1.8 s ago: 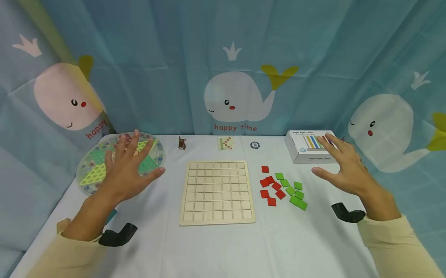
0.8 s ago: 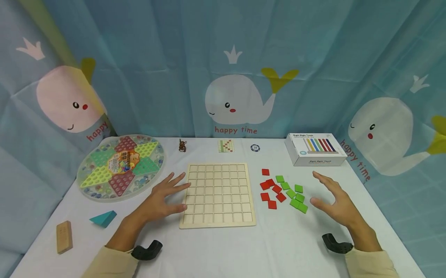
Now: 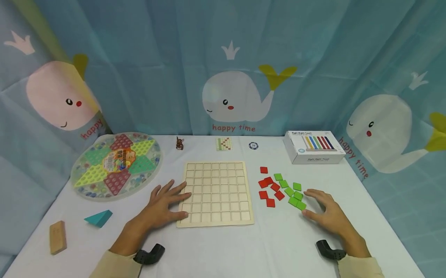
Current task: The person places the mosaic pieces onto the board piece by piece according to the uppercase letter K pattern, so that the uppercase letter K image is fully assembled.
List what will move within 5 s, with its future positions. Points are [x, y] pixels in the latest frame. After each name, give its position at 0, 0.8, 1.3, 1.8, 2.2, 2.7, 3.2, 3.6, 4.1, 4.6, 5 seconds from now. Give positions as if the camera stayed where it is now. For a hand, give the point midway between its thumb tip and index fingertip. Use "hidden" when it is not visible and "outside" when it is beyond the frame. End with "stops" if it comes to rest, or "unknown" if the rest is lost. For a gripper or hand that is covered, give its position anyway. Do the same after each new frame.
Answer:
green square mosaic tile: [301, 205] [304, 202] [307, 195] [299, 189] [284, 179] [251, 171] [225, 168] [211, 164] [201, 163] [200, 166] [198, 167]
right hand: [301, 203] [303, 206] [306, 198] [299, 191] [283, 181] [250, 173] [221, 170] [207, 166] [196, 164] stops

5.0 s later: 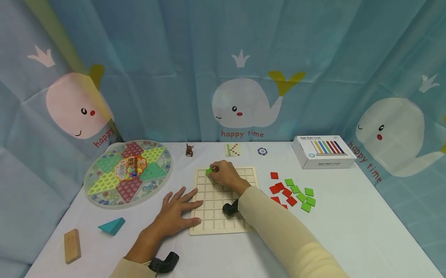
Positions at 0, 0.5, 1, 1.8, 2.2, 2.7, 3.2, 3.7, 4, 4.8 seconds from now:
green square mosaic tile: [309, 192] [309, 192] [309, 192] [309, 192] [309, 192] [309, 192] [309, 192] [309, 192] [308, 190] [317, 178]
right hand: [204, 171] [214, 161] [234, 162] [289, 181] [302, 189] [312, 193] [312, 191] [309, 192] [309, 193] [318, 180]

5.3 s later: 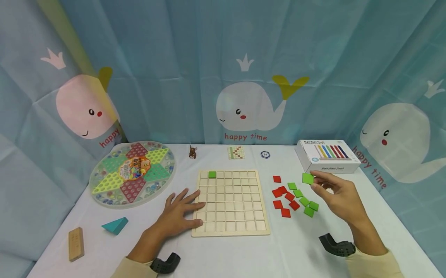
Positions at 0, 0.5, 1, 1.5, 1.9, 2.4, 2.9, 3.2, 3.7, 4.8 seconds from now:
green square mosaic tile: [308, 178] [282, 174] [246, 171] [221, 174] [214, 177] [212, 180] stops
right hand: [309, 181] [283, 177] [245, 173] [218, 175] [211, 177] [208, 180] [209, 179] [212, 176] [228, 181] [308, 192]

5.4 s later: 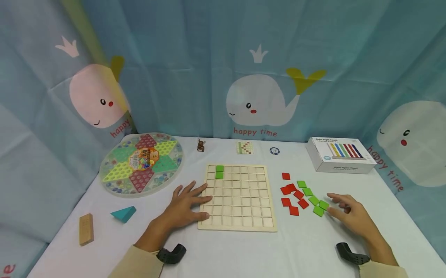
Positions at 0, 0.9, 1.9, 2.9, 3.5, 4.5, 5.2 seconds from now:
green square mosaic tile: [323, 205] [331, 198] [295, 183] [230, 173] [221, 179] [219, 183] [219, 183]
right hand: [324, 203] [332, 201] [294, 186] [227, 174] [217, 180] [229, 174] [288, 179]

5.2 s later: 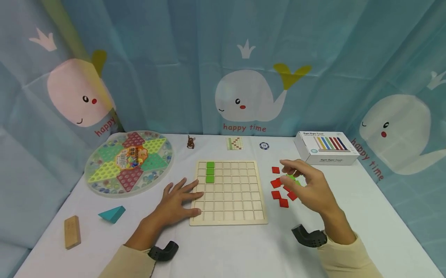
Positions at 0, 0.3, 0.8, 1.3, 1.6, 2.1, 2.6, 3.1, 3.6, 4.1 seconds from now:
green square mosaic tile: [306, 202] [306, 202] [306, 202] [306, 202] [307, 200] [314, 195] [303, 185] [280, 178] [241, 174] [216, 180]
right hand: [278, 173] [304, 177] [307, 190] [306, 203] [307, 203] [312, 198] [303, 188] [279, 180] [238, 177] [214, 182]

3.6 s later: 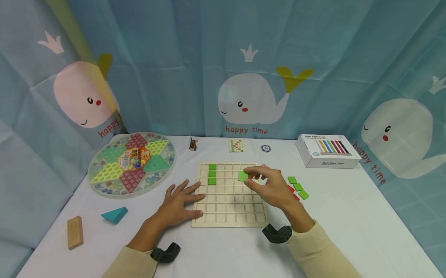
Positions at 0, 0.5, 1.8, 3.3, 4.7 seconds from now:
green square mosaic tile: [243, 176] [218, 182] [211, 189] stops
green square mosaic tile: [304, 195] [304, 195] [304, 195] [304, 195] [303, 184]
right hand: [240, 179] [215, 184] [225, 181] [301, 190] [303, 188]

